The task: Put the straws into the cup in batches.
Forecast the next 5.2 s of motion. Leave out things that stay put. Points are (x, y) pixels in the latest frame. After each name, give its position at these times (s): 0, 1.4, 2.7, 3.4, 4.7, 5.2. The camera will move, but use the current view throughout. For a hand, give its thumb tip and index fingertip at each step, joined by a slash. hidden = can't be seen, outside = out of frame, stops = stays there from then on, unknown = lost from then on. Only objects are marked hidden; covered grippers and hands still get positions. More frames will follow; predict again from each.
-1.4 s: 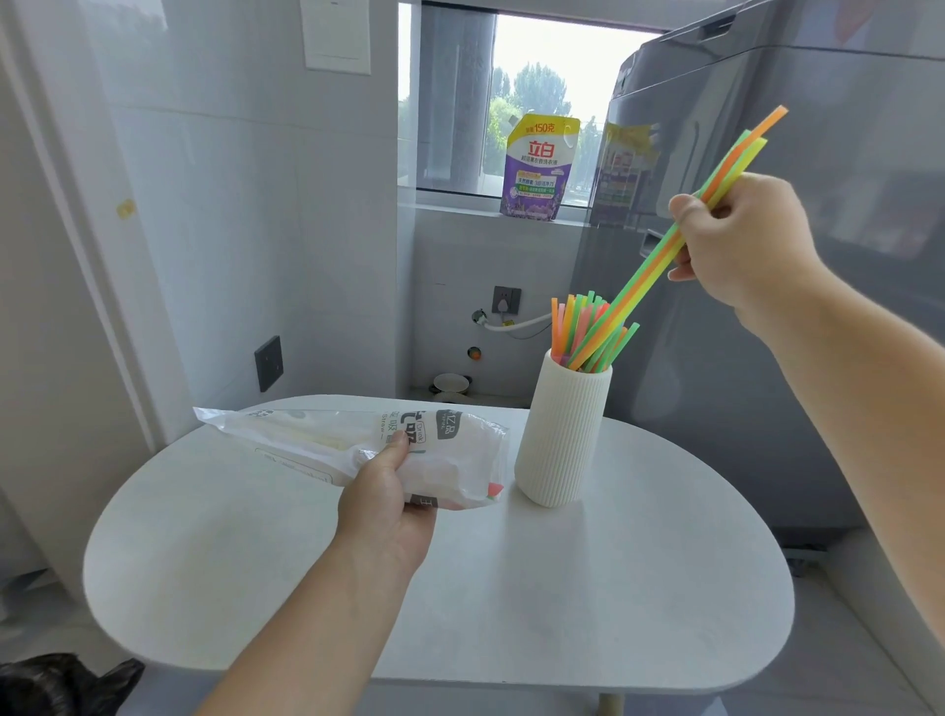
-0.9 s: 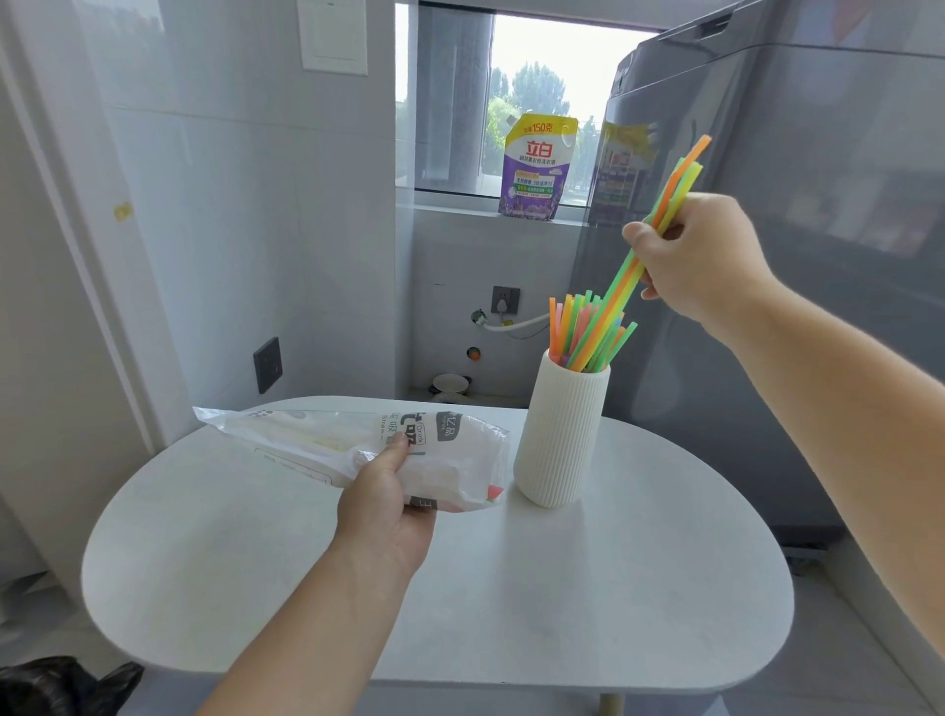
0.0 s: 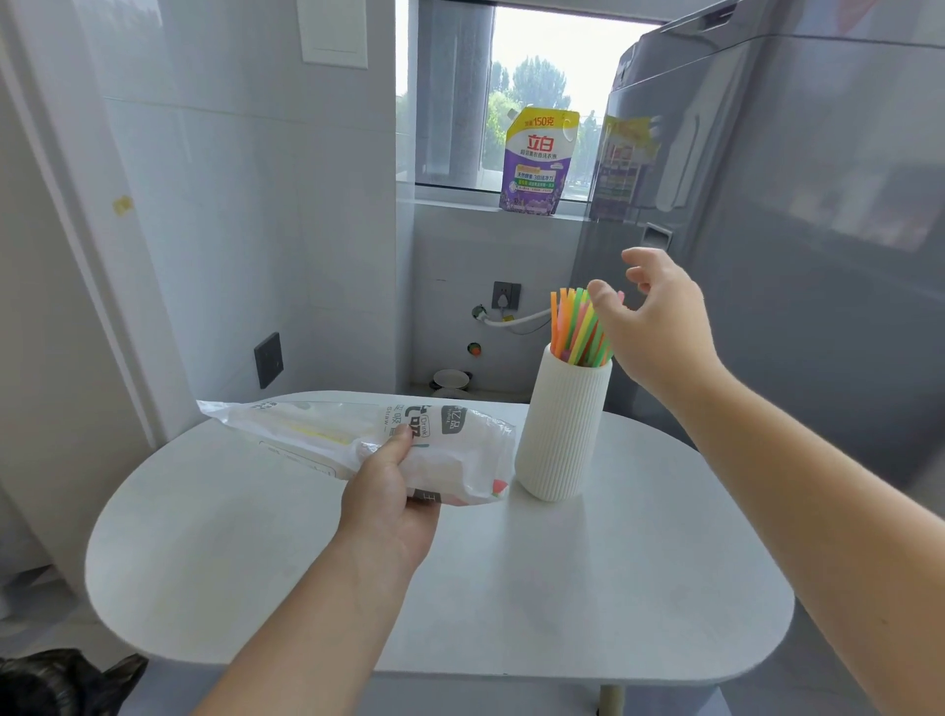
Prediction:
translucent plastic straw wrapper: (374, 444) (366, 439) (382, 448) (368, 445) (339, 455) (347, 451)
bunch of yellow, pink and green straws: hidden (520, 468) (543, 432) (553, 421) (738, 314) (752, 266)
left hand: (423, 426)/(416, 416) (421, 429)/(416, 421) (432, 430)/(429, 423) (419, 431)/(407, 421) (390, 433)/(382, 425) (396, 435)/(387, 425)
right hand: (596, 278)/(624, 250) (536, 454)/(533, 461) (577, 401)/(563, 425) (607, 377)/(599, 415) (823, 229)/(810, 280) (832, 169)/(821, 227)

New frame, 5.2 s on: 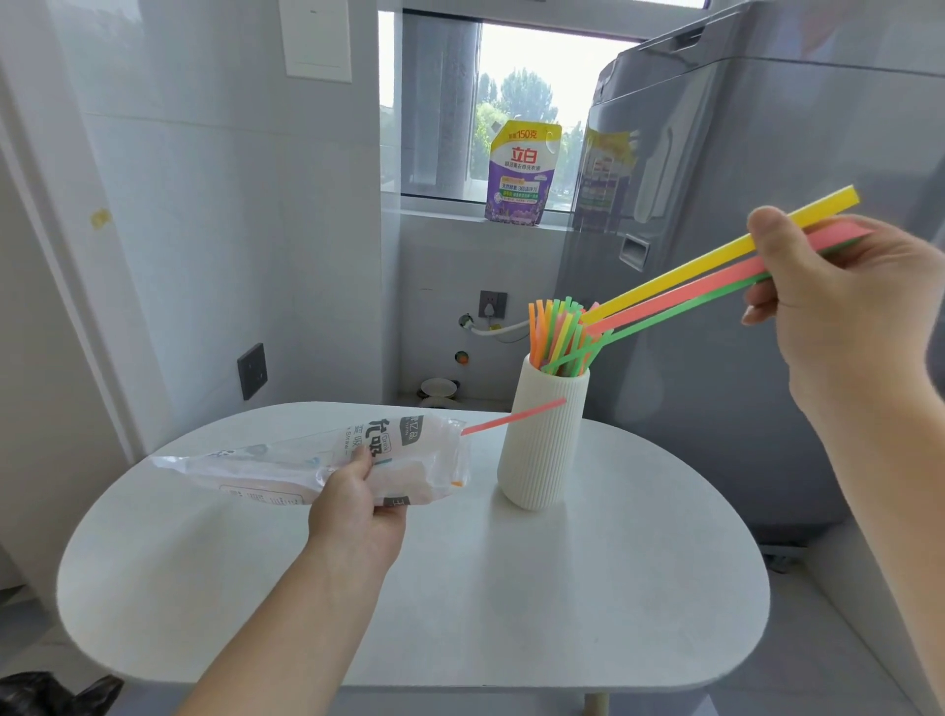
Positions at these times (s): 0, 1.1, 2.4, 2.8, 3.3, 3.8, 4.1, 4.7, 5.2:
translucent plastic straw wrapper: (328, 462) (338, 459) (340, 459) (343, 448) (358, 393) (396, 369) (390, 367) (359, 365) (339, 358)
bunch of yellow, pink and green straws: (712, 281) (604, 299) hidden hidden hidden hidden hidden hidden hidden
bunch of orange and pink straws: hidden hidden hidden hidden (336, 383) (402, 395) (410, 416) (381, 408) (371, 407)
left hand: (377, 445)/(369, 436) (391, 443)/(379, 433) (392, 440)/(385, 428) (398, 429)/(390, 421) (435, 415)/(425, 391) (475, 439)/(476, 404) (474, 436)/(481, 404) (445, 422)/(440, 381) (436, 419)/(433, 378)
right hand: (780, 190)/(773, 244) (619, 221)/(633, 256) (534, 307)/(546, 274) (573, 394)/(565, 425) (531, 478)/(483, 501) (513, 504)/(466, 518) (510, 506)/(472, 512) (516, 489)/(479, 516) (503, 477)/(488, 508)

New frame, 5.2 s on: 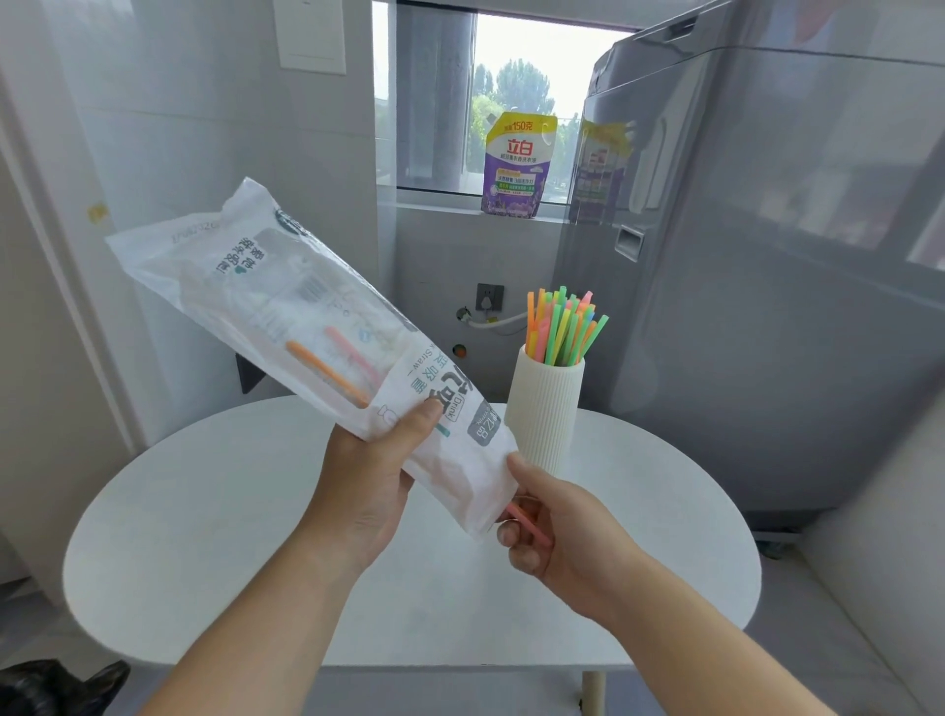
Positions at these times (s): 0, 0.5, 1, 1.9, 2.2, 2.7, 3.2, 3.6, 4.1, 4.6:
translucent plastic straw wrapper: (337, 348) (351, 357) (406, 350) (403, 337) (356, 366) (357, 397) (368, 410) (336, 424) (303, 441) (308, 437)
bunch of orange and pink straws: (369, 396) (375, 393) (421, 369) (493, 533) (504, 492) (529, 456) (526, 459) (545, 394) (634, 325) (677, 263)
left hand: (433, 406)/(429, 368) (442, 418)/(437, 373) (472, 391)/(450, 365) (475, 420)/(427, 372) (441, 408)/(407, 379) (452, 422)/(420, 391) (442, 418)/(438, 399) (407, 402)/(410, 395) (376, 409)/(375, 400) (386, 412)/(389, 407)
right hand: (499, 464)/(485, 494) (499, 458)/(469, 495) (491, 469)/(448, 491) (484, 505)/(458, 508) (492, 474)/(487, 485) (530, 440)/(517, 441) (532, 449)/(525, 452) (596, 369)/(599, 380) (706, 270)/(699, 281) (757, 182)/(751, 198)

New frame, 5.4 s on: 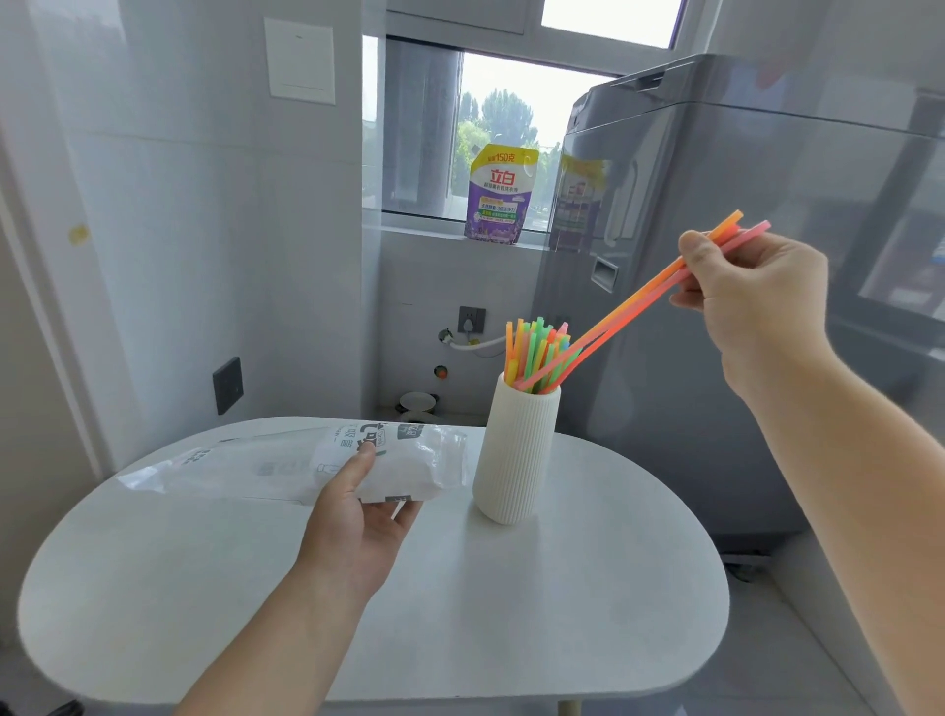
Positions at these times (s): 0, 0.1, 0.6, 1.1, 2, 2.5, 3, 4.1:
bunch of orange and pink straws: (639, 301) (637, 300) (613, 279) (617, 285) (616, 299) (632, 298) (617, 296) (617, 313)
right hand: (691, 230)/(687, 251) (687, 228)/(680, 248) (651, 203)/(647, 227) (658, 205)/(657, 228) (653, 224)/(651, 247) (683, 221)/(679, 253) (660, 217)/(662, 259) (658, 234)/(674, 283)

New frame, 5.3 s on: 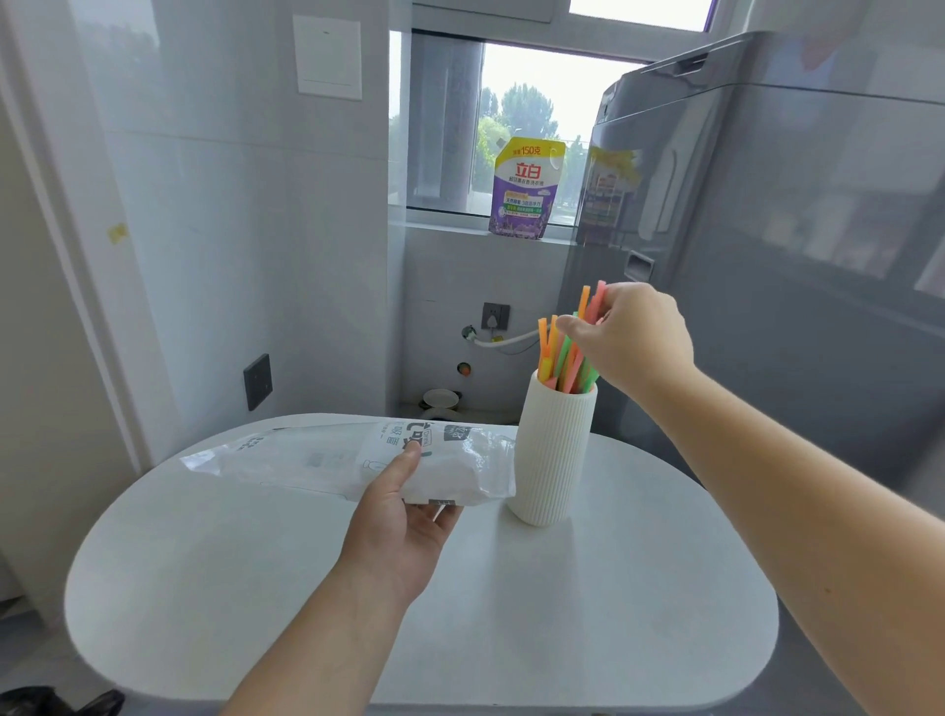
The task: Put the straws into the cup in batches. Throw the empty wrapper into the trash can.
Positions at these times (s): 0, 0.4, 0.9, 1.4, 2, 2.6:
translucent plastic straw wrapper: (359, 459) (356, 458) (369, 448) (132, 599) outside outside
left hand: (429, 445)/(425, 435) (426, 445)/(424, 435) (434, 459)/(439, 437) (174, 594)/(210, 564) outside outside
right hand: (565, 313)/(597, 331) (561, 328)/(574, 302) (560, 382)/(558, 412) (291, 592)/(276, 642) outside outside

